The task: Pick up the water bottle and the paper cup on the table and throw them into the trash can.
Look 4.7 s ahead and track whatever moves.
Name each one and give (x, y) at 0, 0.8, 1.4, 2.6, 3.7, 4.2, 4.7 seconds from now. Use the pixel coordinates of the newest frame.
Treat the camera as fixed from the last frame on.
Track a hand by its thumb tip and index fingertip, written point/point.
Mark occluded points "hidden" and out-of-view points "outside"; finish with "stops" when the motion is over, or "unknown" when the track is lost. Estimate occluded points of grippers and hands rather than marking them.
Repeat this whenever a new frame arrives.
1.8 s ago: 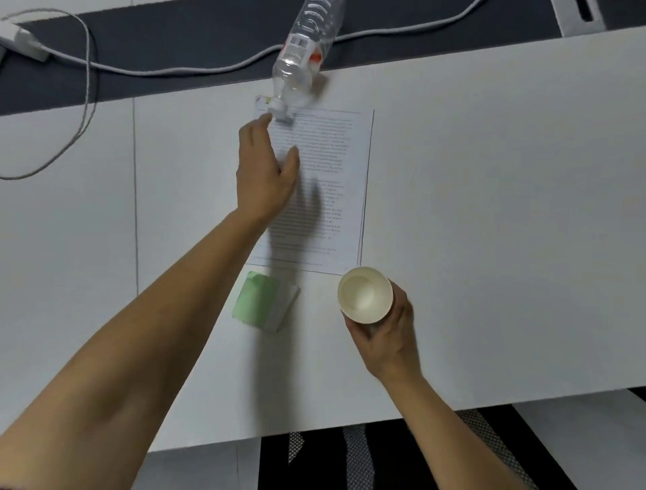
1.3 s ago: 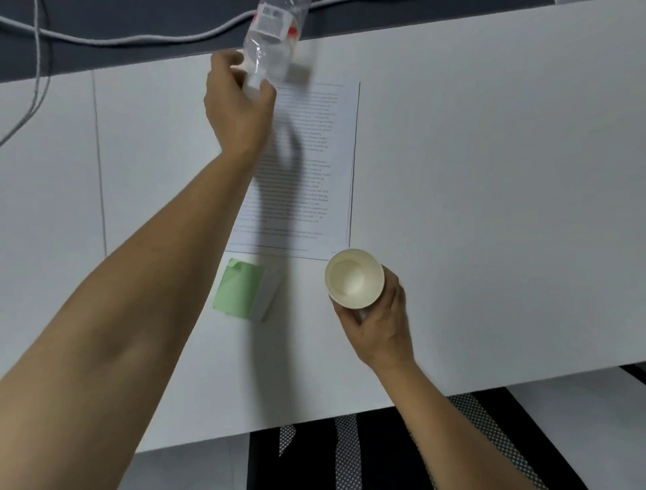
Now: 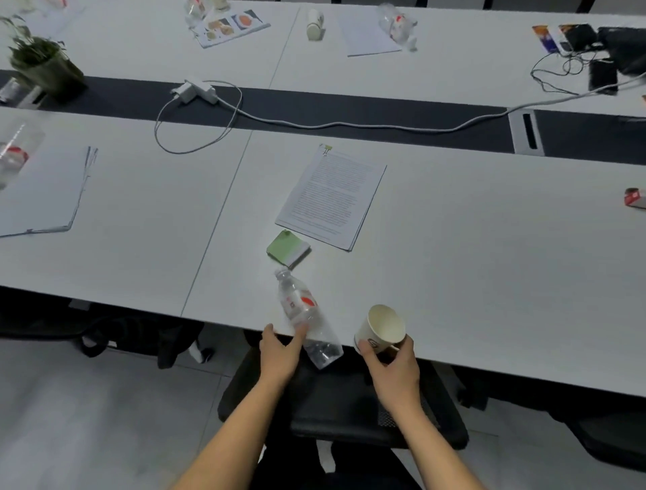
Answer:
clear water bottle with red and white label: (307, 315) (307, 313) (298, 292) outside outside outside outside
white paper cup: (381, 330) (412, 327) (422, 329) outside outside outside outside
left hand: (307, 323)/(271, 325) (317, 309)/(305, 318) (318, 308)/(291, 294) outside outside outside outside
right hand: (361, 345)/(387, 332) (391, 341)/(421, 324) (399, 347)/(431, 327) outside outside outside outside

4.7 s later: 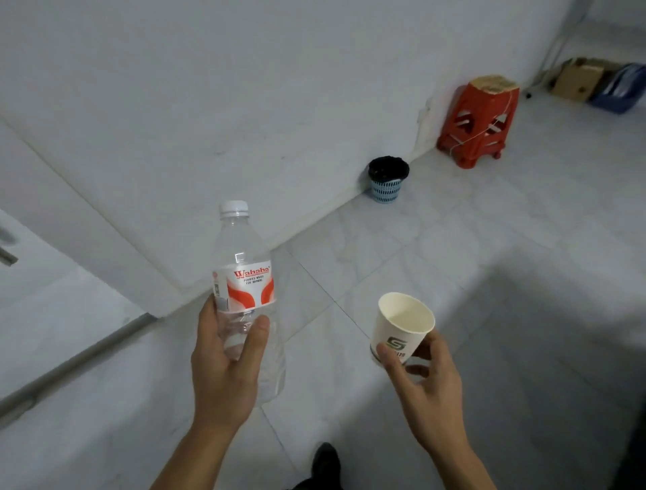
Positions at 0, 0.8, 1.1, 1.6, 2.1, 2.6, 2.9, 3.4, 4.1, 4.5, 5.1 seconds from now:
clear water bottle with red and white label: (247, 300) (357, 65) (367, 49) (394, 44) (388, 116) (378, 151) (380, 161) (390, 165) (390, 165) hidden hidden
white paper cup: (402, 329) (426, 113) (423, 93) (432, 82) (409, 148) (387, 189) (394, 185) (394, 185) (394, 185) hidden hidden
left hand: (262, 323)/(233, 284) (365, 78)/(350, 72) (371, 55)/(361, 55) (396, 52)/(389, 50) (391, 122)/(382, 123) (379, 158)/(374, 156) (383, 167)/(377, 167) (387, 129)/(383, 133) (414, 27)/(416, 24) (446, 43)/(452, 41) (441, 106)/(456, 102)
right hand: (381, 350)/(406, 325) (414, 85)/(431, 86) (410, 69)/(424, 69) (425, 58)/(435, 60) (404, 133)/(414, 135) (385, 180)/(395, 179) (396, 172)/(400, 170) (411, 136)/(415, 139) (457, 29)/(466, 34) (439, 60)/(451, 67) (376, 150)/(380, 158)

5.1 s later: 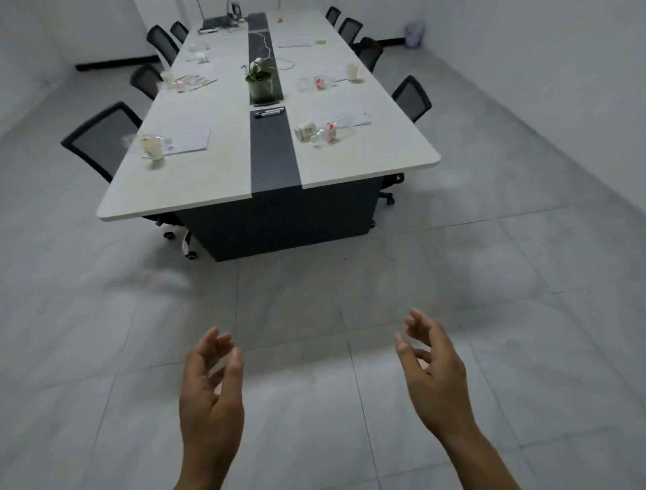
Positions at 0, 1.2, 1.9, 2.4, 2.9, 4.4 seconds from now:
white paper cup: (352, 72) (352, 72) (352, 72) (352, 72) (352, 72) (346, 60)
left hand: (237, 354)/(225, 329) (474, 75)/(470, 68) (456, 23)/(451, 19) (436, 13)/(432, 6) (397, 25)/(393, 20) (328, 74)/(317, 77)
right hand: (399, 338)/(407, 311) (539, 87)/(545, 82) (513, 25)/(514, 22) (464, 12)/(462, 10) (401, 17)/(395, 14) (352, 53)/(350, 54)

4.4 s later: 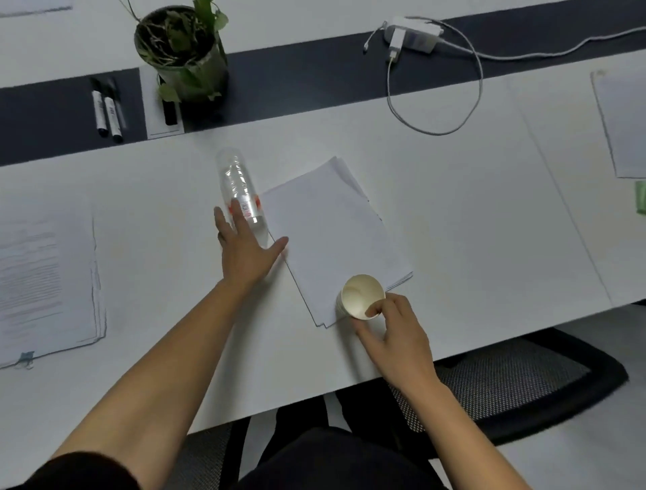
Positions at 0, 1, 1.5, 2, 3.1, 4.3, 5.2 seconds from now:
clear water bottle with red and white label: (242, 194) (149, 416) outside hidden hidden outside outside
white paper cup: (362, 298) (283, 335) outside outside outside outside outside
left hand: (284, 241)/(234, 204) outside unknown
right hand: (355, 321)/(368, 315) (271, 388)/(293, 307) outside unknown

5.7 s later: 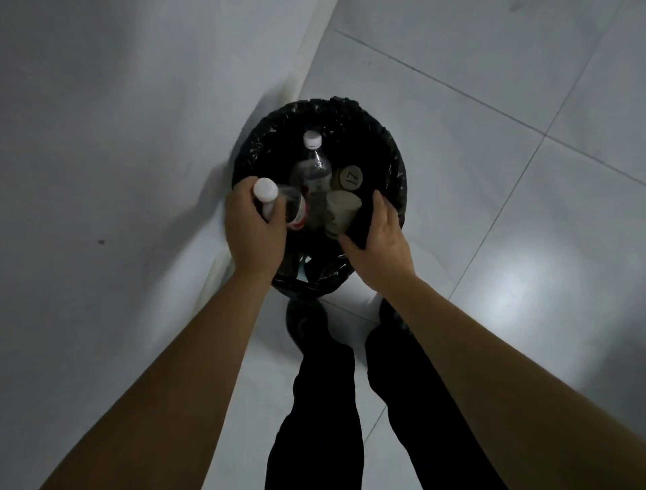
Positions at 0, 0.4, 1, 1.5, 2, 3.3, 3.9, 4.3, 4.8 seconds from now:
left hand: (283, 195)/(260, 179) (248, 276)/(221, 224) unknown
right hand: (338, 233)/(378, 191) (427, 255)/(427, 213) unknown

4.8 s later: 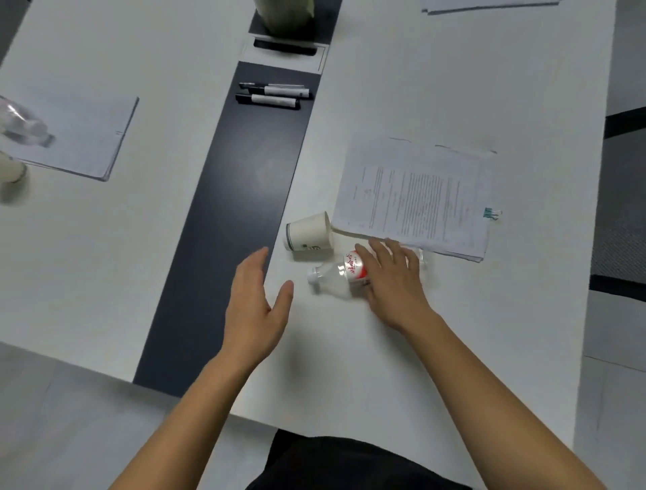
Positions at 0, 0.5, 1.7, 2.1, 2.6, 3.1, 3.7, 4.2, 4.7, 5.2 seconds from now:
clear water bottle with red and white label: (361, 269) (378, 286) outside outside outside outside outside outside outside outside
white paper cup: (309, 233) (311, 221) outside hidden hidden outside outside outside outside outside
left hand: (289, 282)/(263, 245) (319, 232)/(304, 205) outside outside unknown
right hand: (377, 296)/(365, 254) (379, 313)/(383, 272) outside outside outside outside outside outside outside outside

